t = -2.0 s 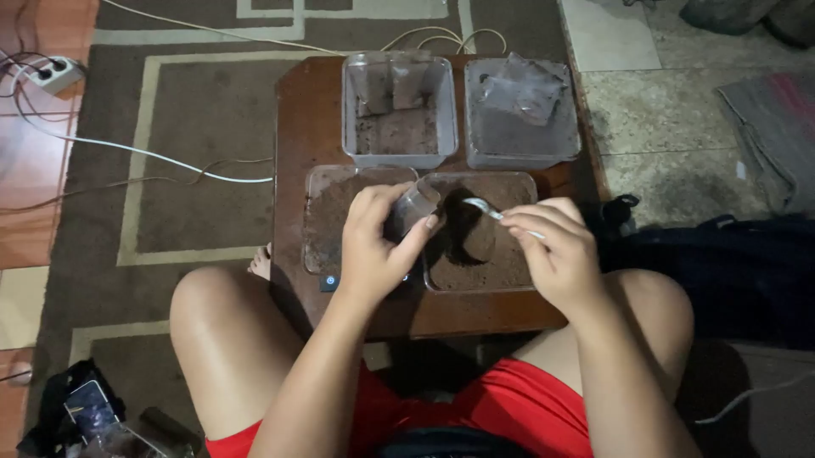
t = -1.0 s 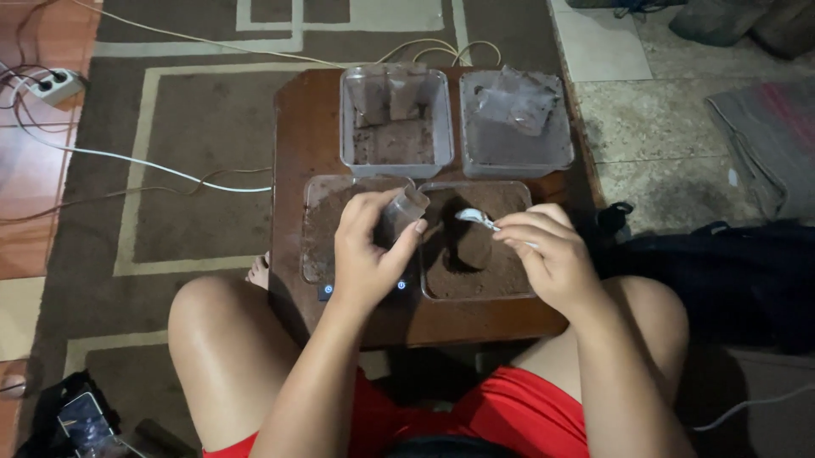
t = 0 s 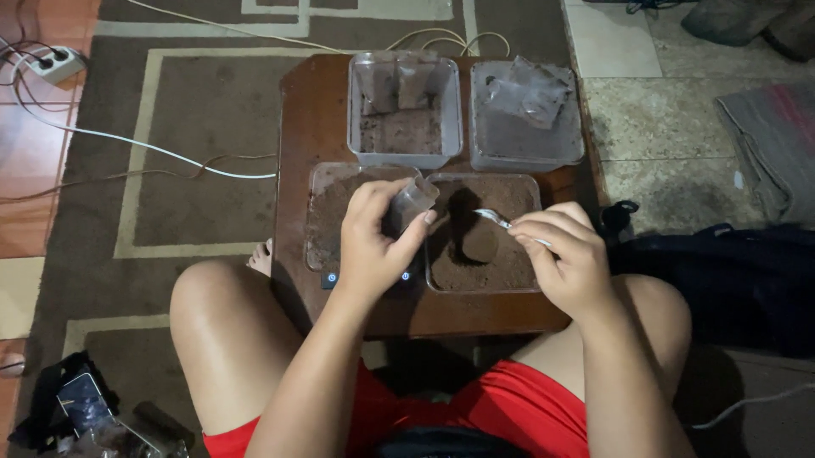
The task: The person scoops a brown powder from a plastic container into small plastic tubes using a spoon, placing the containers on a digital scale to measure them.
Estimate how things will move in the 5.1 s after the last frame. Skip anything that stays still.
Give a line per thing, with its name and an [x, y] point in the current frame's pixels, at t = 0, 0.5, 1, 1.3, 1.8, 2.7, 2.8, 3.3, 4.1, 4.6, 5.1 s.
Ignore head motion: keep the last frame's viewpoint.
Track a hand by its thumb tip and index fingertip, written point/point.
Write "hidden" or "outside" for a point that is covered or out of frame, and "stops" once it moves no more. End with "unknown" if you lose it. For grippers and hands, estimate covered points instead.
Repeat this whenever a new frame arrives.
white plastic spoon: [509, 226] [495, 233] [495, 235] [489, 235] [500, 228] [494, 222] [483, 221] [485, 233] [497, 227] [500, 218] [502, 216]
left hand: [432, 216]/[412, 184] [432, 216]/[412, 184] [417, 208]/[397, 179] [418, 208]/[397, 179] [422, 211]/[401, 179] stops
right hand: [519, 229]/[508, 234] [506, 230]/[494, 236] [504, 232]/[493, 237] [500, 235]/[487, 239] [508, 225]/[499, 229] [502, 222]/[490, 223] [490, 222]/[480, 226] [493, 230]/[483, 234] [505, 220]/[493, 223] [508, 212]/[497, 212] [512, 211]/[502, 212]

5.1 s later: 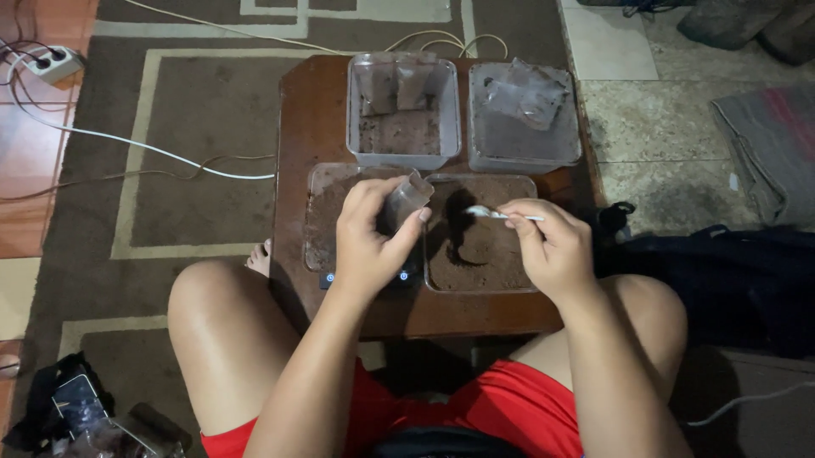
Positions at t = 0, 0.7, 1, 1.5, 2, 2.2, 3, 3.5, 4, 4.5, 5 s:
white plastic spoon: [503, 215] [500, 218] [492, 224] [485, 236] [512, 227] [533, 249] [512, 236] [516, 248] [509, 253] [503, 243] [510, 230]
right hand: [513, 210]/[503, 211] [511, 217]/[500, 222] [503, 222]/[492, 225] [491, 234]/[479, 234] [529, 225]/[515, 228] [549, 240]/[535, 246] [522, 228]/[513, 229] [527, 235]/[515, 239] [518, 244]/[506, 246] [510, 232]/[499, 230] [522, 221]/[510, 222]

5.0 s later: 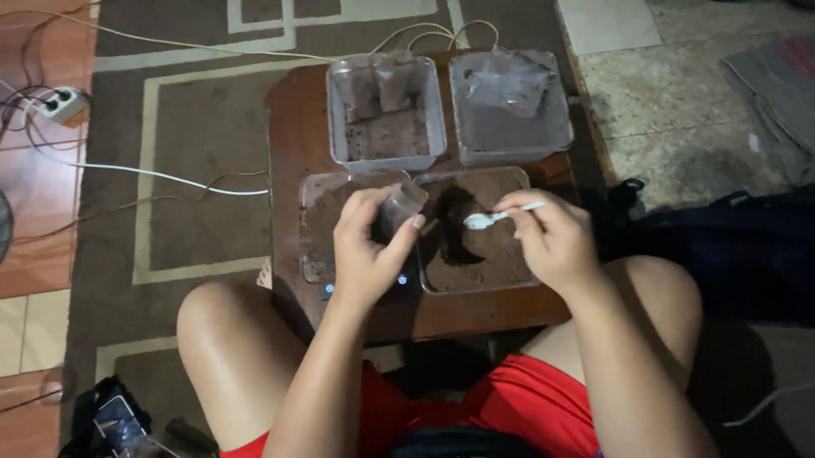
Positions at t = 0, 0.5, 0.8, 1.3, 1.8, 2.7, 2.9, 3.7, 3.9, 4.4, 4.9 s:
white plastic spoon: [502, 215] [524, 204] [545, 202] [494, 240] [532, 219] [523, 216] [504, 237] [502, 241] [521, 248] stops
small clear plastic tube bag: [400, 211] [409, 216] [424, 225] [433, 236] [422, 226] [433, 231] [430, 233] [334, 221] [309, 225] [310, 238] [319, 226]
left hand: [421, 220]/[400, 192] [433, 227]/[410, 195] [443, 240]/[426, 204] [450, 253]/[437, 214] [438, 240]/[424, 207] [449, 246]/[435, 209] [448, 244]/[433, 207] [339, 229]/[348, 214] [310, 243]/[317, 231] [323, 249]/[323, 221] [330, 239]/[326, 209]
right hand: [513, 205]/[500, 207] [536, 194]/[529, 191] [588, 187]/[576, 185] [509, 246]/[501, 241] [550, 222]/[546, 207] [559, 208]/[548, 204] [519, 240]/[512, 242] [499, 240]/[497, 226] [596, 240]/[602, 227] [420, 412]/[411, 411] [403, 395]/[402, 392]

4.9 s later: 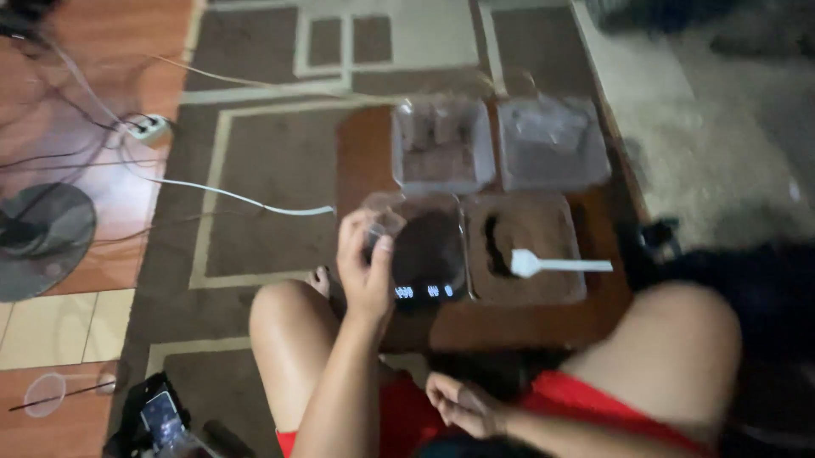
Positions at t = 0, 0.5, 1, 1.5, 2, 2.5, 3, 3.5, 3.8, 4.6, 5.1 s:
white plastic spoon: [558, 265] [558, 265] [558, 265] [543, 244] [558, 224] [583, 215] [518, 250] [539, 241] [562, 224] [541, 234] [552, 234]
small clear plastic tube bag: [379, 233] [388, 234] [382, 231] [384, 227] [413, 215] [461, 233] [469, 240] [460, 233] stops
left hand: [389, 244]/[387, 218] [391, 245]/[391, 225] [383, 244]/[394, 229] [387, 233]/[397, 226] [414, 226]/[420, 224] [471, 252]/[461, 216] [482, 258]/[469, 222] [472, 251]/[459, 218] stops
right hand: [441, 405]/[436, 406] [448, 402]/[445, 406] [582, 280]/[608, 246] [546, 239]/[547, 239] [574, 221]/[568, 215] [627, 203]/[620, 198] [538, 272]/[536, 260] [555, 237]/[547, 229] [598, 212]/[585, 210] [563, 249]/[562, 238] [575, 229]/[567, 221]

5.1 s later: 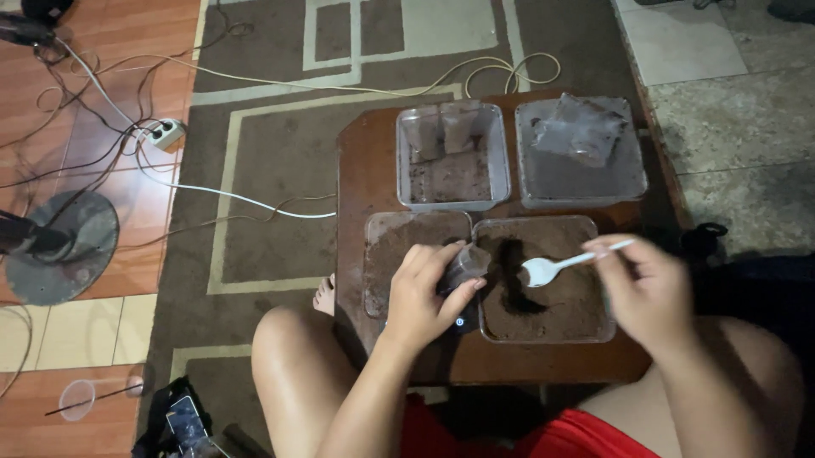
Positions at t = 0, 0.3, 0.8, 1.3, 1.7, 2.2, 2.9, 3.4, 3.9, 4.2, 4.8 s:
white plastic spoon: [573, 261] [601, 242] [540, 284] [611, 248] [593, 254] [595, 257] [598, 258] [599, 252] [602, 250] [610, 240] [678, 227]
small clear plastic tube bag: [463, 268] [462, 268] [460, 268] [352, 254] [400, 247] [414, 248] [425, 248] stops
left hand: [480, 283]/[463, 245] [478, 280]/[462, 244] [482, 282]/[465, 244] [358, 254]/[346, 226] [412, 260]/[389, 224] [428, 260]/[407, 228] [433, 263]/[401, 224] [340, 250]/[350, 201] [398, 253]/[357, 201] [466, 294]/[469, 243] [524, 287]/[548, 228]
right hand: [600, 256]/[591, 245] [657, 237]/[643, 234] [571, 297]/[558, 293] [663, 258]/[652, 249] [635, 262]/[623, 253] [636, 265]/[623, 256] [639, 266]/[624, 257] [641, 255]/[628, 249] [646, 256]/[634, 252] [656, 246]/[641, 239] [743, 231]/[730, 222]

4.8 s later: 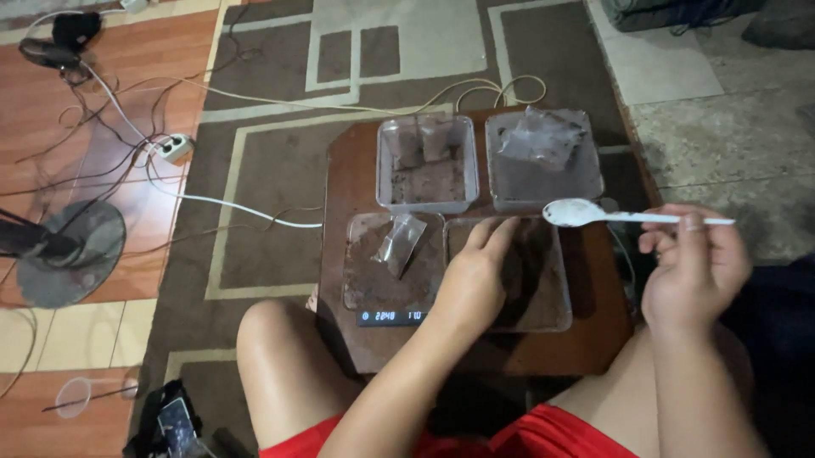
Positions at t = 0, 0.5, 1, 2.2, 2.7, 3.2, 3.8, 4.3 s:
white plastic spoon: [634, 218] [648, 212] [645, 213] [635, 214] [613, 219] [545, 265] [555, 255] [575, 245]
small clear plastic tube bag: [400, 244] [400, 244] [400, 244] [405, 232] [410, 226] [466, 211] [457, 206] [442, 212]
left hand: [493, 273]/[513, 218] [506, 265]/[513, 232] [511, 270]/[517, 225] [410, 242]/[384, 202] [425, 224]/[401, 201] [480, 210]/[457, 183] [459, 203]/[441, 173] [438, 200]/[426, 177]
right hand: [690, 220]/[679, 212] [707, 215]/[692, 210] [705, 213]/[691, 210] [695, 213]/[679, 209] [671, 225]/[654, 215] [581, 277]/[563, 275] [592, 251]/[575, 252] [626, 253]/[614, 238]

